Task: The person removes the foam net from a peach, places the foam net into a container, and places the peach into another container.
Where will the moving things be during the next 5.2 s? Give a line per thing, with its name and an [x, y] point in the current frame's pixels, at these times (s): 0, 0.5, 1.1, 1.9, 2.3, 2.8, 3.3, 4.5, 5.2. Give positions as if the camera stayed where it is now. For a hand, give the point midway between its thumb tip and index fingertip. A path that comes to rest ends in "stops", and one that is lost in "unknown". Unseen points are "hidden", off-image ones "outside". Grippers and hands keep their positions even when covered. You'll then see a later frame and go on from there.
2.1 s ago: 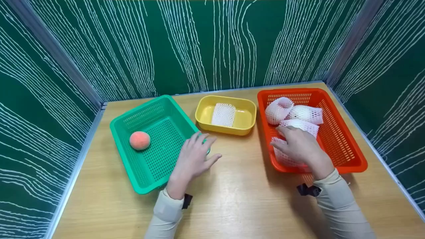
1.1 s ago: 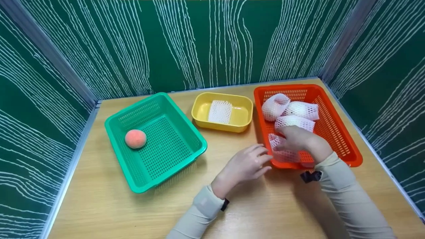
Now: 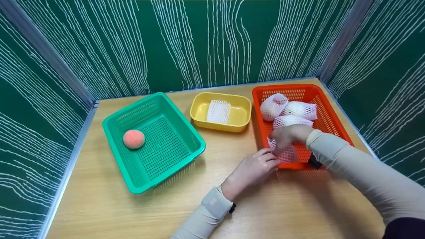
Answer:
pink peach: [286, 152] [286, 152] [293, 151] [284, 137] [270, 142] [246, 152] [231, 164] [220, 171] [225, 169]
white foam net sleeve: [284, 151] [284, 150] [289, 149] [276, 135] [262, 139] [239, 149] [224, 162] [215, 171] [220, 170]
left hand: [288, 162] [288, 162] [288, 164] [279, 167] [256, 168] [212, 155] [201, 153] [209, 155] [208, 162]
right hand: [279, 147] [281, 151] [290, 148] [282, 134] [273, 139] [250, 149] [235, 161] [227, 168] [234, 165]

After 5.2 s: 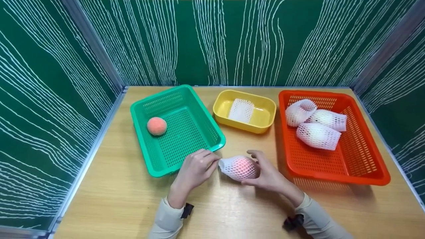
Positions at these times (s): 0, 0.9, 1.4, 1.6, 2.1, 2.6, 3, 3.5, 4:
pink peach: [244, 168] [242, 167] [244, 168] [246, 166] [254, 164] [254, 160] [252, 159] [249, 157] [249, 156]
white foam net sleeve: [238, 168] [236, 167] [238, 168] [240, 166] [248, 163] [248, 159] [246, 158] stops
left hand: [227, 159] [226, 167] [229, 165] [231, 164] [242, 155] [244, 155] [252, 157] [253, 158] [249, 157]
right hand: [252, 166] [247, 167] [248, 168] [251, 166] [259, 163] [260, 159] [258, 160] [257, 159] [267, 155]

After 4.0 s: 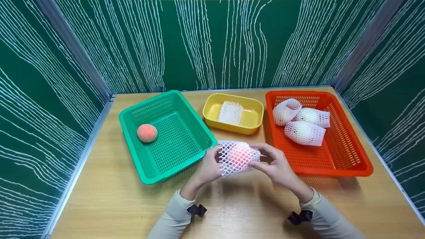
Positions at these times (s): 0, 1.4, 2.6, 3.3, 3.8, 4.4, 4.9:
pink peach: [240, 156] [235, 158] [229, 158] [219, 156] stops
white foam net sleeve: [237, 157] [252, 159] [261, 158] [249, 138] [239, 115] [238, 96] [247, 96]
left hand: [241, 157] [244, 156] [240, 156] [228, 155] stops
right hand: [258, 154] [276, 156] [284, 156] [273, 140] [259, 122] [252, 104] [257, 102]

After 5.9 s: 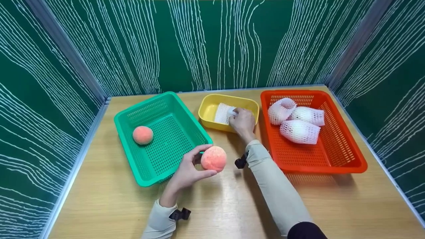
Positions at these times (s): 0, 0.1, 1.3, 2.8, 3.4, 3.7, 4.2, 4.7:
pink peach: [214, 159] [214, 159] [215, 160] [192, 139] [178, 125] [176, 118] [168, 113] [162, 113]
left hand: [223, 158] [223, 158] [225, 158] [206, 135] [194, 118] [190, 112] [182, 108] [176, 108]
right hand: [241, 113] [240, 114] [233, 128] [216, 148] [215, 151] stops

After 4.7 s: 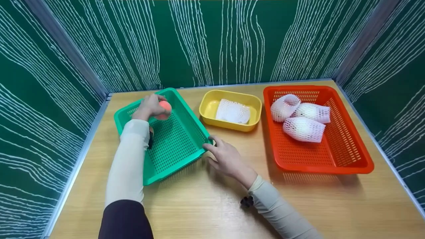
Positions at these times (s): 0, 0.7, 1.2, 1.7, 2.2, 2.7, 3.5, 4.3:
pink peach: [162, 110] [164, 112] [159, 116] [157, 118] hidden hidden [155, 118] [155, 118]
left hand: [176, 105] [177, 108] [172, 113] [170, 113] [171, 110] [191, 117] [213, 150] [263, 160]
right hand: [213, 151] [213, 151] [213, 151] [213, 152] [213, 151] [225, 155] [252, 171] [292, 143]

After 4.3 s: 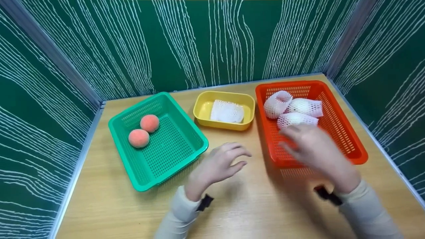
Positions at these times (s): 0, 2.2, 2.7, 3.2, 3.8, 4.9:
pale fruit in foam net: [278, 104] [278, 104] [275, 108] [273, 110] [273, 109] [255, 128]
left hand: [258, 158] [291, 162] [291, 162] [292, 162] [295, 160] [278, 171]

